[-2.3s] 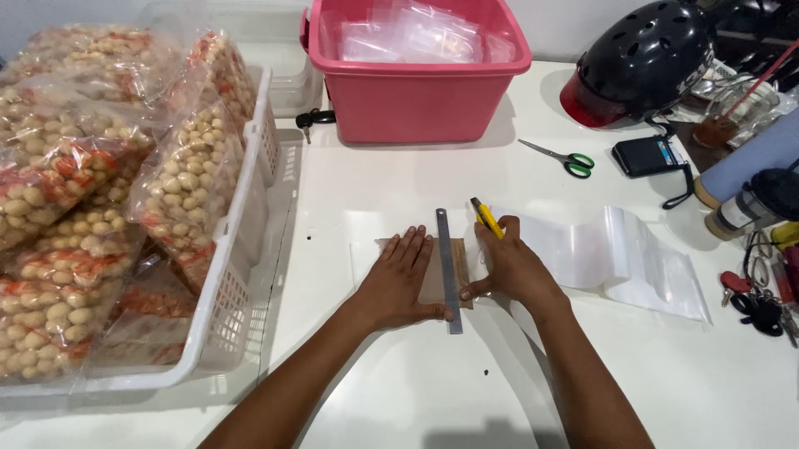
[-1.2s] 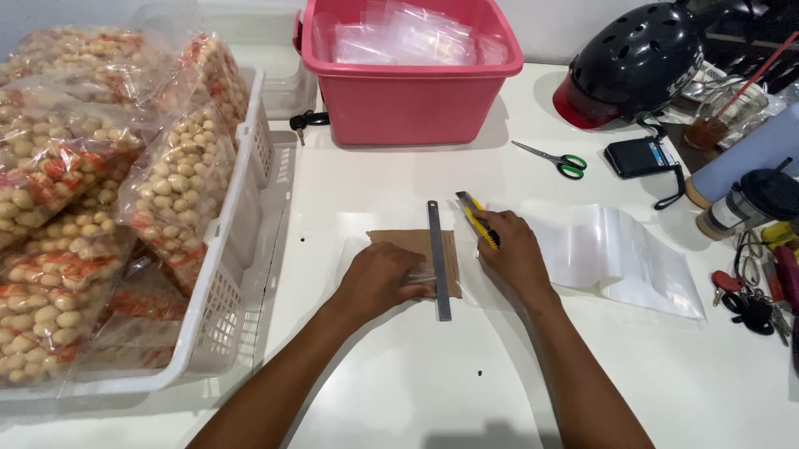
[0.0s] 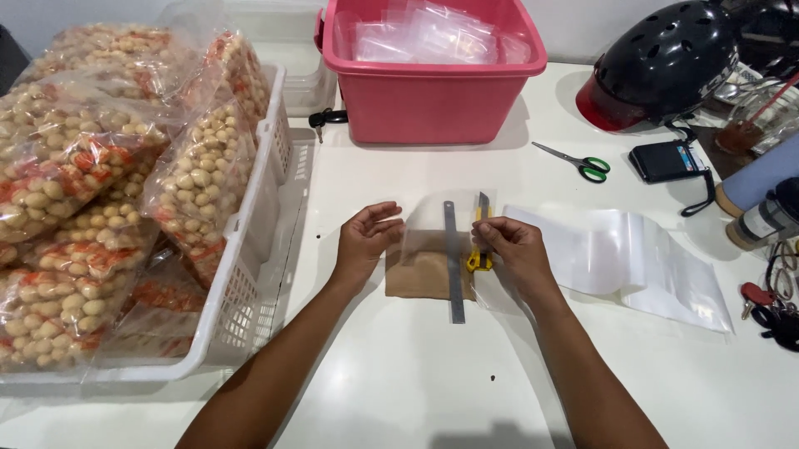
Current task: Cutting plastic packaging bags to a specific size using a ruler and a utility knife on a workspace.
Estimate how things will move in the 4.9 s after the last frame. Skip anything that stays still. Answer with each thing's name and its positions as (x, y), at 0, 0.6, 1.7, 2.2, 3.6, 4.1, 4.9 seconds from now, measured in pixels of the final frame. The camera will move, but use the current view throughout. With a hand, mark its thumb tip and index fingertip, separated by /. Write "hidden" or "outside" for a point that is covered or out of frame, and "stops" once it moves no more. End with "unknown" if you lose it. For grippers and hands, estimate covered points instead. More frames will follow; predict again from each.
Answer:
small clear plastic bag: (439, 227) (438, 220) (442, 224) (439, 226) (438, 232) (437, 243) (437, 241)
left hand: (408, 232)/(395, 204) (401, 226)/(405, 223) (405, 225)/(404, 227) (404, 226)/(409, 228) (409, 237)/(405, 237) (421, 247)/(420, 237) (418, 236)/(416, 230)
right hand: (480, 225)/(473, 225) (482, 225)/(483, 222) (488, 225)/(485, 225) (476, 229)/(482, 223) (470, 237)/(472, 223) (457, 246)/(464, 235) (459, 243)/(481, 227)

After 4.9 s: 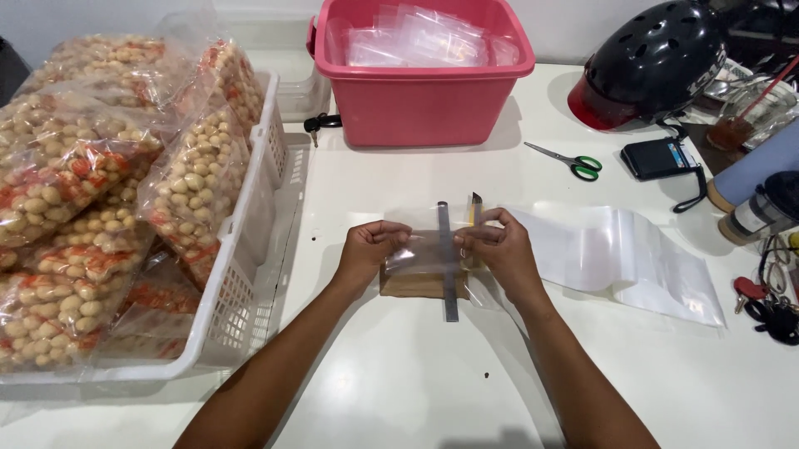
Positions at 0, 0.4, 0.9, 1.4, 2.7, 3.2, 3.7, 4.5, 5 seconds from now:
small clear plastic bag: (432, 241) (436, 235) (436, 231) (431, 234) (437, 221) (433, 237) (441, 242) (436, 239) (432, 238)
left hand: (412, 236)/(411, 231) (401, 231)/(400, 229) (395, 222)/(397, 223) (387, 219)/(393, 218) (421, 253)/(410, 222) (419, 241)/(415, 223) (422, 244)/(412, 217) (418, 240)/(413, 231) (411, 239)/(402, 226)
right hand: (452, 242)/(474, 226) (463, 235)/(475, 235) (475, 222)/(482, 224) (476, 228)/(470, 232) (487, 213)/(480, 204) (460, 233)/(494, 215) (456, 243)/(477, 202) (446, 254)/(468, 203) (467, 239)/(482, 205)

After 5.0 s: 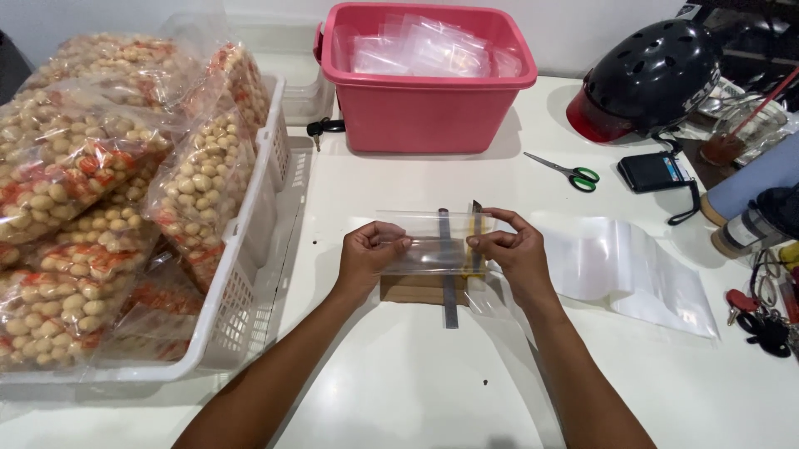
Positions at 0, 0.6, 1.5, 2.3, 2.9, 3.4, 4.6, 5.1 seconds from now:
small clear plastic bag: (433, 243) (429, 281) (433, 268) (429, 225) (449, 223) (441, 222) (435, 242) (477, 126)
left hand: (412, 244)/(404, 231) (424, 253)/(424, 246) (406, 234)/(408, 228) (397, 232)/(397, 227) (424, 256)/(410, 224) (422, 256)/(411, 226) (415, 244)/(417, 237) (419, 256)/(418, 241)
right hand: (468, 246)/(483, 213) (454, 274)/(454, 228) (476, 245)/(475, 239) (433, 265)/(441, 232) (443, 247)/(445, 241) (505, 217)/(494, 198) (468, 244)/(478, 215) (530, 147)/(547, 133)

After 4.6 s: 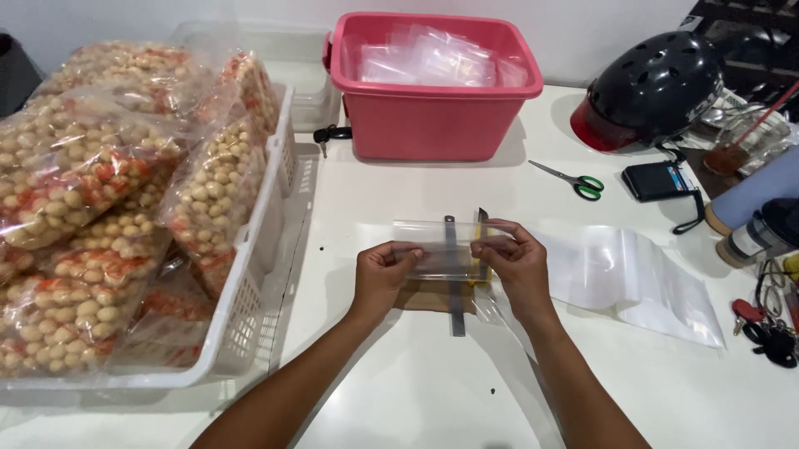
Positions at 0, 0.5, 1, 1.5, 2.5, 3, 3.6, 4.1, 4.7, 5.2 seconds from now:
yellow utility knife: (481, 248) (481, 248) (481, 248) (481, 248) (500, 235) (525, 227) (553, 210) stops
small clear plastic bag: (443, 249) (484, 135) (443, 45) (435, 57) hidden hidden hidden hidden hidden hidden
long folded plastic strip: (611, 273) (611, 273) (611, 273) (611, 273) (611, 273) (634, 275) (660, 274) (647, 273) (648, 277) (653, 277)
left hand: (423, 252)/(424, 244) (427, 263)/(426, 248) (441, 297)/(445, 282) (437, 299)/(441, 281) (462, 329)/(480, 305) (461, 340)/(472, 309) (462, 341)/(473, 306) (462, 314)/(437, 256) (467, 326)/(445, 260) (464, 330)/(445, 259)
right hand: (475, 251)/(485, 222) (536, 155)/(552, 142) (476, 42)/(500, 33) (477, 169)/(484, 148) (491, 262)/(508, 226) (530, 254)/(538, 225) (534, 240)/(549, 213) (464, 290)/(467, 247) (473, 300)/(475, 255) (474, 272)/(470, 248)

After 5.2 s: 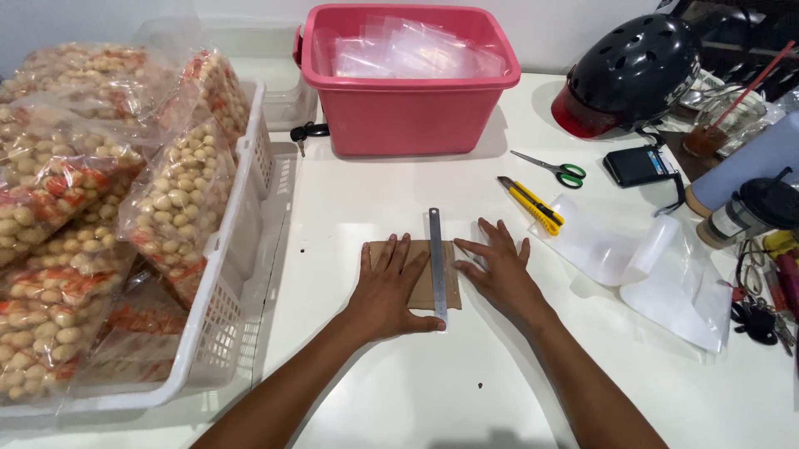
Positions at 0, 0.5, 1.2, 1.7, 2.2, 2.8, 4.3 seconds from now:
steel ruler: (437, 268) (437, 268) (437, 268) (431, 270) (429, 273) (415, 273) (403, 295)
long folded plastic strip: (630, 266) (629, 266) (623, 266) (618, 266) (615, 266) (597, 263) (587, 270)
left hand: (448, 325)/(427, 254) (445, 326)/(427, 255) (448, 324)/(429, 254) (451, 326)/(421, 250) (446, 310)/(420, 251) (413, 289)/(406, 235) (394, 288)/(388, 235)
right hand: (457, 266)/(452, 242) (470, 256)/(457, 236) (458, 270)/(456, 240) (447, 284)/(439, 256) (442, 282)/(433, 257) (447, 288)/(455, 248) (430, 300)/(426, 260)

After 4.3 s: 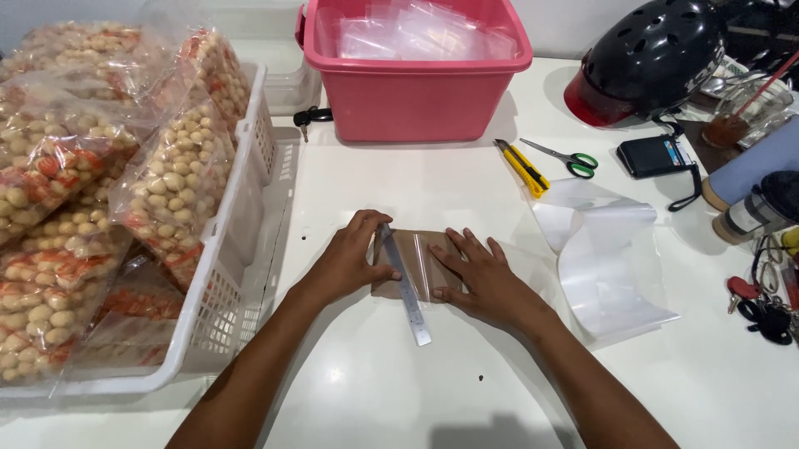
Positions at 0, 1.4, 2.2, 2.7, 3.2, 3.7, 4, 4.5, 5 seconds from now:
steel ruler: (404, 284) (400, 287) (393, 292) (393, 292) (391, 290) stops
long folded plastic strip: (595, 263) (597, 266) (604, 268) (624, 240) (654, 256) (683, 271) (662, 265) (654, 278) (650, 276)
left hand: (395, 277)/(391, 223) (385, 282)/(376, 275) (379, 284)/(372, 280) (381, 283)/(381, 272) (378, 285)/(375, 272) (374, 282)/(371, 272) (375, 284)/(369, 280) (435, 321)/(424, 254) (432, 323)/(427, 252)
right hand: (431, 291)/(429, 250) (566, 252)/(571, 208) (659, 258)/(632, 222) (705, 233)/(676, 195) unknown

